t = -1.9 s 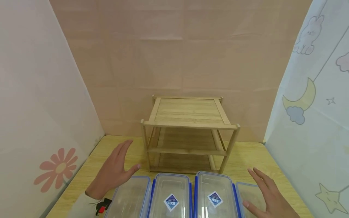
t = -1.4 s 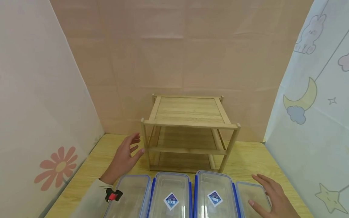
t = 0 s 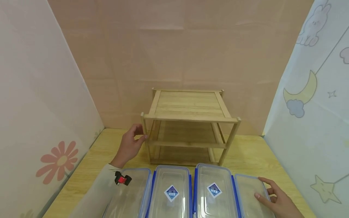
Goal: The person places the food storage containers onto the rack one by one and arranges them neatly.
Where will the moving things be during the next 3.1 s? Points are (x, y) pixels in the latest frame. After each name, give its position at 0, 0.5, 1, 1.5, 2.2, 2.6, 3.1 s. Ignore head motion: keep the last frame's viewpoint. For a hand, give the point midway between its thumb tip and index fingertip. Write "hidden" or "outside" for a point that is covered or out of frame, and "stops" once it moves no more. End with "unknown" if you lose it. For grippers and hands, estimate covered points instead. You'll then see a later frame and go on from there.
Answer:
small clear container with light blue rim: (254, 197) (254, 199) (258, 198) (260, 193) (254, 184) (247, 177) (234, 167)
right hand: (263, 189) (264, 189) (270, 187) (273, 181) (266, 170) (259, 163) (247, 153)

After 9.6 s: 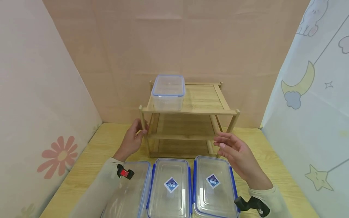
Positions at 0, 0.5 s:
right hand: (223, 141) (233, 155)

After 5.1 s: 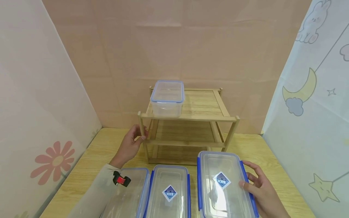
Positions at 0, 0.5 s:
right hand: (246, 173) (249, 167)

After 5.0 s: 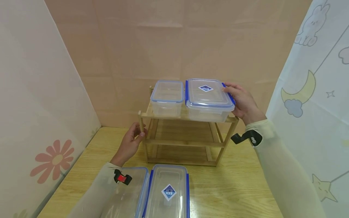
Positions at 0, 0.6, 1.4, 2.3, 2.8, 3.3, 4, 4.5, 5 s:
right hand: (226, 85) (230, 87) (245, 99) (243, 128) (221, 147) (208, 161) (196, 186) (194, 203) (192, 209)

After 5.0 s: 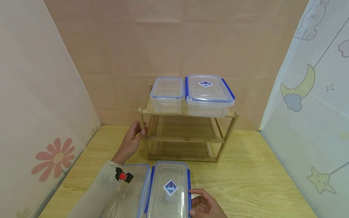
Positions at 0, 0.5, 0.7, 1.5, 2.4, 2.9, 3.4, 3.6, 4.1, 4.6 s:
medium clear container with blue clips and label: (170, 191) (170, 191) (171, 190) (170, 191) (172, 191) (174, 192) (176, 190) (178, 189) (181, 184) (184, 175)
long clear container with light blue rim: (128, 193) (128, 193) (128, 193) (128, 193) (128, 193) (132, 194) (135, 194) (137, 193) (138, 192) (141, 193)
right hand: (194, 204) (191, 211) (189, 209) (189, 207) (190, 206) (193, 205) (196, 204) (197, 201) (201, 197) (207, 188)

